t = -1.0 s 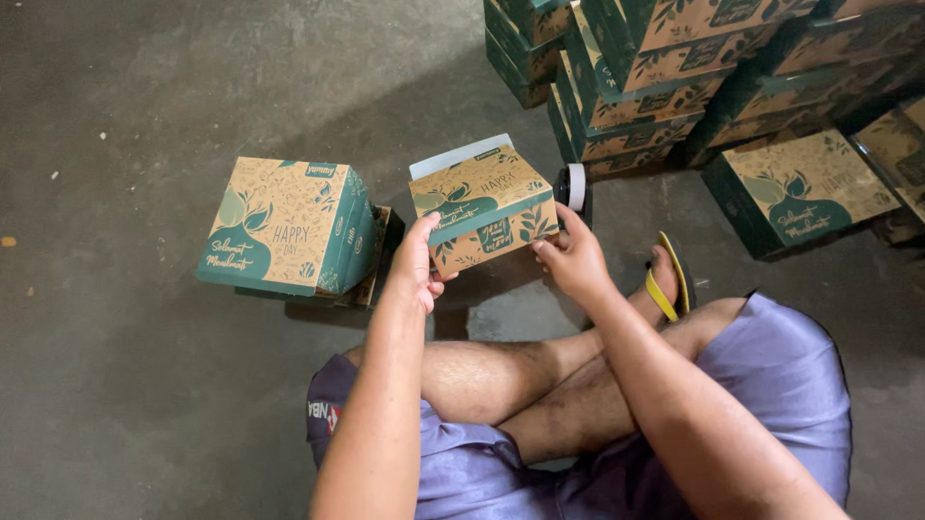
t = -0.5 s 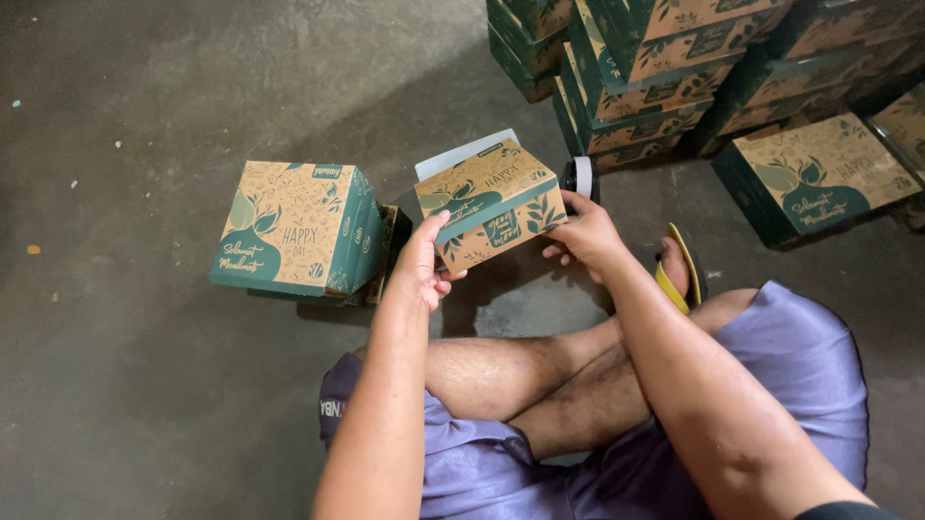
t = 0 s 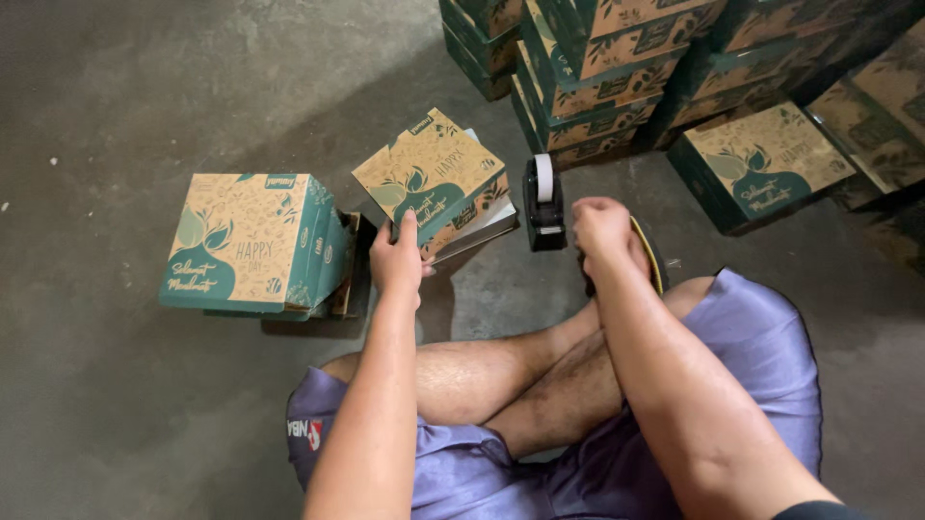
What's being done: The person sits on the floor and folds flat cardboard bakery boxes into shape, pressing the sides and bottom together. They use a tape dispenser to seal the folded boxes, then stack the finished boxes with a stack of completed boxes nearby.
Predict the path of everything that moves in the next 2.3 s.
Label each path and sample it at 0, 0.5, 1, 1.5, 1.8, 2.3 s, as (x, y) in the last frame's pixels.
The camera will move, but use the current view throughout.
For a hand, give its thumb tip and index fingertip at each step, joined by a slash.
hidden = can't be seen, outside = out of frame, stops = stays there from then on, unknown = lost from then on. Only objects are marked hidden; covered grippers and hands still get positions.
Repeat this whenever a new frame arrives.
strip of clear tape: hidden hidden (555, 267) (558, 275) (558, 274) (526, 273)
left hand: (411, 212)/(411, 214) (538, 250)/(530, 227) (551, 237)/(554, 220) (563, 245)/(544, 215) (557, 242)/(531, 215) (517, 245)/(504, 236)
right hand: (574, 202)/(569, 199) (549, 208)/(550, 224) (560, 275)/(560, 288) (565, 287)/(563, 294) (561, 286)/(559, 294) (531, 290)/(534, 303)

